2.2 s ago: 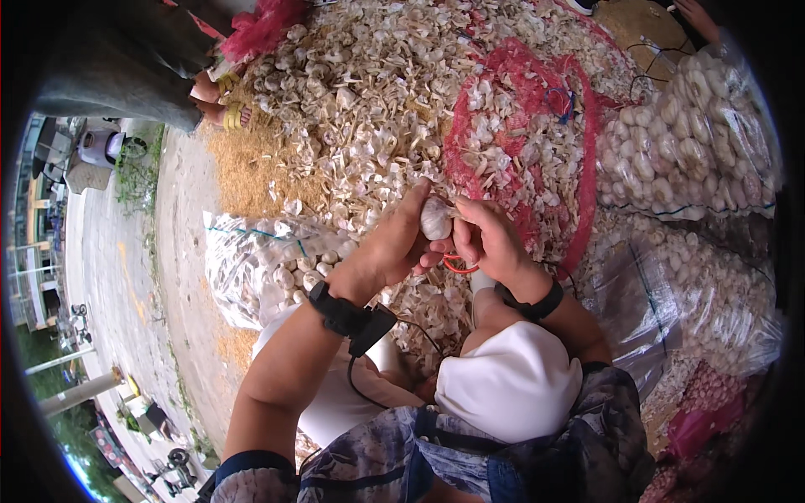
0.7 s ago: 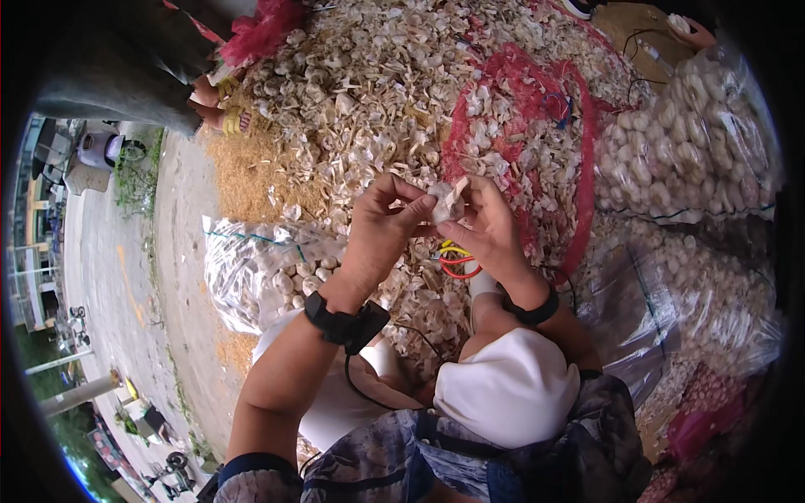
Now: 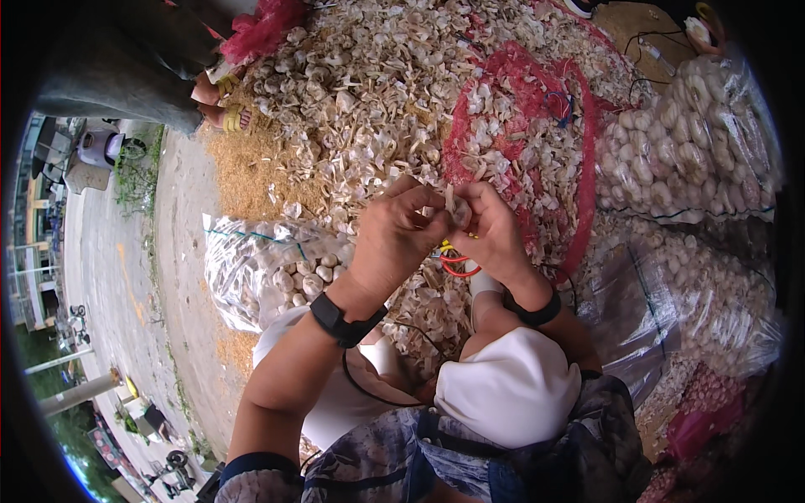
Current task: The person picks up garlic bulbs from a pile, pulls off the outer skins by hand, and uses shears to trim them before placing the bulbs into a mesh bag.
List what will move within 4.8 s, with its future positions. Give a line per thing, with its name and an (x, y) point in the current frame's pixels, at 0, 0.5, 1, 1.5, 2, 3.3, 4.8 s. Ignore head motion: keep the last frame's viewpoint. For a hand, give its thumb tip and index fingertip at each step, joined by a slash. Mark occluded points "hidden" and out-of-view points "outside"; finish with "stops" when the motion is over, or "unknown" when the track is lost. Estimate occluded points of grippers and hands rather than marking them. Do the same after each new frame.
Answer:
white garlic bulb: (457, 210) (458, 207) (467, 219) (461, 222) (463, 237) (393, 232) (390, 208)
red and yellow handled shears: (455, 259) (455, 259) (455, 259) (455, 259) (455, 259) (449, 258) (450, 233)
left hand: (443, 217)/(439, 209) (431, 208)/(425, 206) (442, 205)/(440, 187) (426, 199)/(426, 180) (451, 234)/(461, 226) (401, 197)/(413, 202) (370, 173)/(390, 197)
right hand: (446, 229)/(452, 193) (460, 218)/(448, 189) (486, 201)/(461, 195) (456, 227)/(442, 217) (448, 257)/(432, 228) (456, 253)/(452, 241) (431, 244)/(439, 222)

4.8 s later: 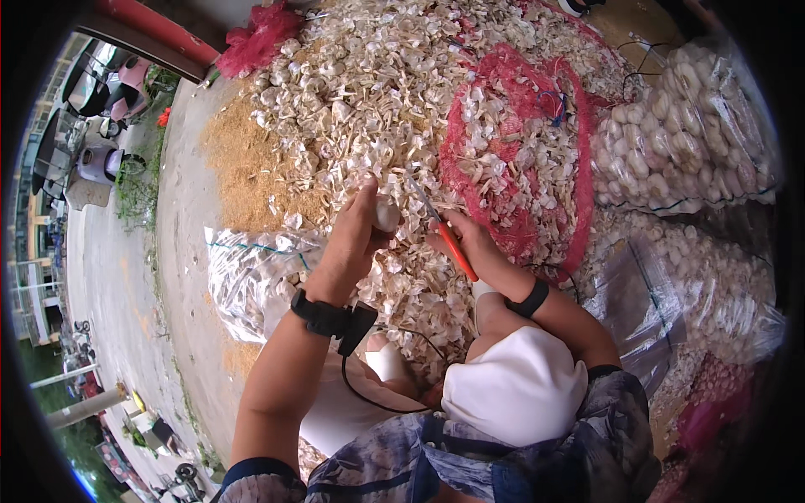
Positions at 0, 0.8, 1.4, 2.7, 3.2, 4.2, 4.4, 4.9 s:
white garlic bulb: (386, 216) (372, 243) (378, 257) (364, 239) (369, 240) (376, 243) (365, 239) (375, 252)
red and yellow handled shears: (448, 238) (451, 257) (451, 257) (451, 257) (444, 253) (423, 240) (422, 253) (436, 267)
left hand: (365, 183)/(386, 205) (385, 207)/(385, 191) (391, 211)/(406, 208) (366, 202)/(374, 200) (370, 196)/(381, 199) (377, 199)/(382, 204) (365, 203)/(365, 200) (384, 214)/(395, 209)
right hand: (429, 249)/(436, 227) (466, 216)/(459, 200) (465, 193)/(463, 169) (482, 233)/(480, 216) (443, 267)/(435, 242) (406, 254)/(412, 236) (423, 256)/(427, 250) (465, 191)/(454, 176)

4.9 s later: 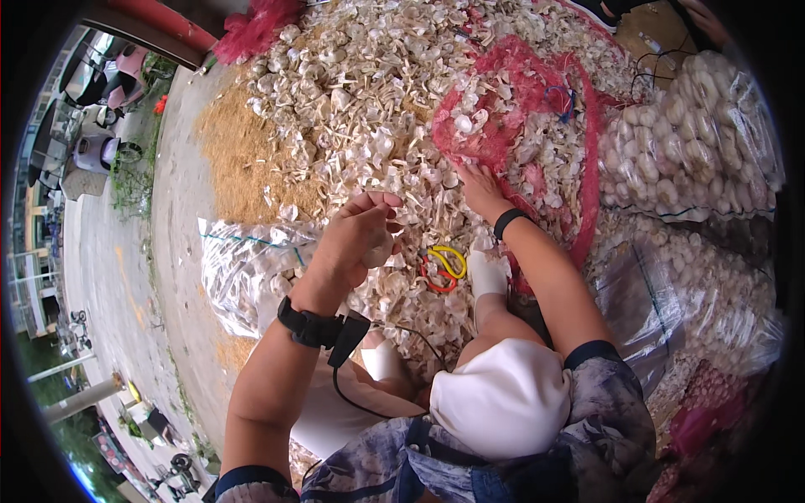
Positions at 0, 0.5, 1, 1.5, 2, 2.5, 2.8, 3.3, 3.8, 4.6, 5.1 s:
white garlic bulb: (376, 249) (376, 246) (376, 244) (376, 241) (383, 246) (386, 249) (372, 240) (370, 236) (370, 239) (187, 265) hidden
red and yellow handled shears: (440, 265) (440, 265) (440, 265) (433, 269) (434, 246) (430, 245) (428, 249) (439, 269) stops
red mesh bag: (516, 141) (516, 141) (516, 141) (516, 141) (516, 141) (516, 141) (516, 141) (516, 141) (520, 152) (499, 165) (524, 148)
small garlic bulb: hidden hidden hidden hidden hidden hidden (376, 214) (378, 207) (374, 220) (169, 243) hidden
small garlic bulb: hidden (427, 198) (406, 207) (377, 203) (384, 194) (391, 200) (378, 193) (384, 189) (381, 207) (174, 226) hidden
left hand: (387, 208)/(399, 203) (409, 217)/(408, 202) (415, 214)/(401, 217) (374, 187)/(388, 202) (384, 194)/(393, 202) (386, 198)/(396, 208) (361, 186)/(386, 184) (364, 181)/(385, 173) (369, 190)/(383, 191) (162, 221)/(179, 210) (280, 288)/(301, 280)
right hand: (470, 185)/(459, 168) (444, 189)/(435, 183) (424, 234)/(436, 232) (439, 271)/(434, 242) (410, 260)/(418, 215) (404, 253)/(416, 230) (426, 249)/(434, 235) (472, 217)/(483, 197) (465, 227)/(462, 209) (492, 221)/(487, 192) (575, 213)/(572, 215)

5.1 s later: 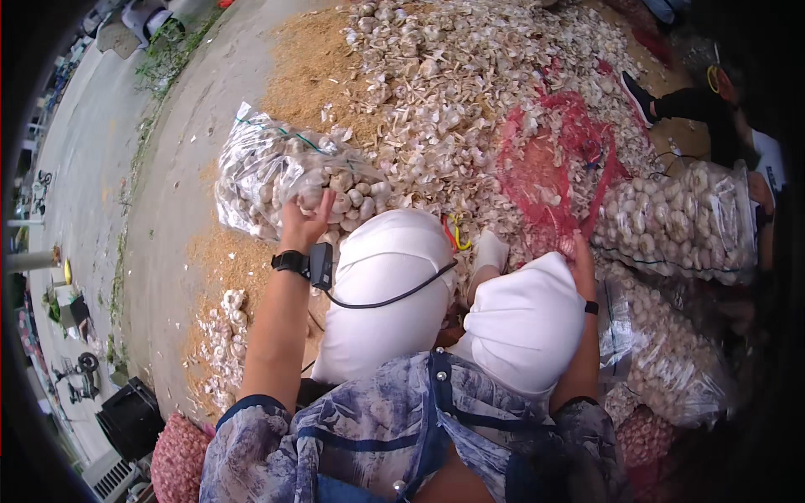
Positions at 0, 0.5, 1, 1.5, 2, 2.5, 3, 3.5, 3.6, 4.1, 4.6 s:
red mesh bag: (556, 166) (565, 163) (546, 152) (544, 160) (543, 158) (534, 160) (531, 155) (551, 142) stops
large garlic bulb: hidden hidden hidden hidden (461, 189) (450, 184) (418, 136) (356, 71) (353, 79) (503, 134) (504, 138)
left hand: (306, 194)/(325, 196) (512, 114)/(518, 115) (521, 193)/(526, 182) (474, 180)/(469, 174) (473, 170)/(471, 176) (455, 166)/(458, 171) (433, 125)/(430, 128) (381, 38)/(382, 69) (376, 37)/(380, 68) (483, 105)/(489, 100) (443, 83)/(443, 73)
right hand: (572, 230)/(567, 231) (576, 215)/(588, 199) (546, 189)/(532, 176) (488, 179)/(491, 172) (529, 178)/(527, 173) (554, 187)/(554, 179) (515, 205)/(513, 197) (514, 170)/(520, 131) (505, 153)/(518, 109) (494, 141)/(510, 109) (505, 143)/(510, 121)

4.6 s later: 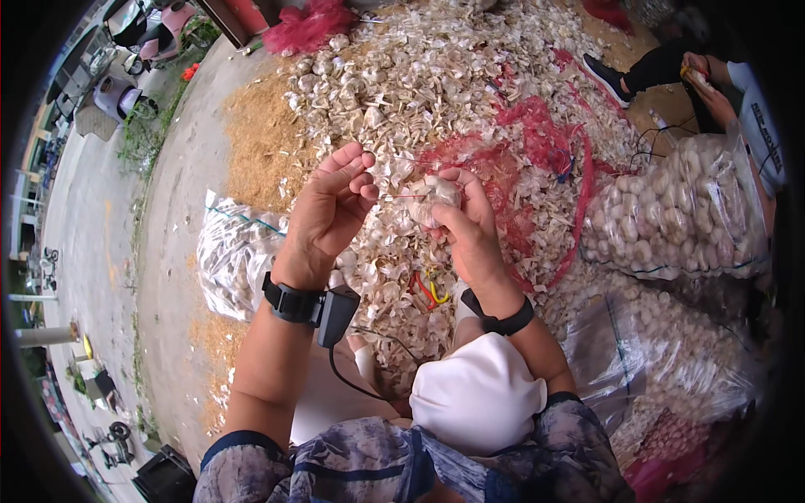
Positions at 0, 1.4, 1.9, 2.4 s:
large garlic bulb: (434, 201) (434, 218) (446, 205) (440, 210)
left hand: (350, 159)/(351, 145) (414, 206)/(412, 230) (418, 201)/(416, 211) (415, 205)/(415, 208)
right hand: (434, 209)/(440, 177) (452, 193)/(421, 200) (437, 207)/(448, 179) (439, 204)/(438, 190)

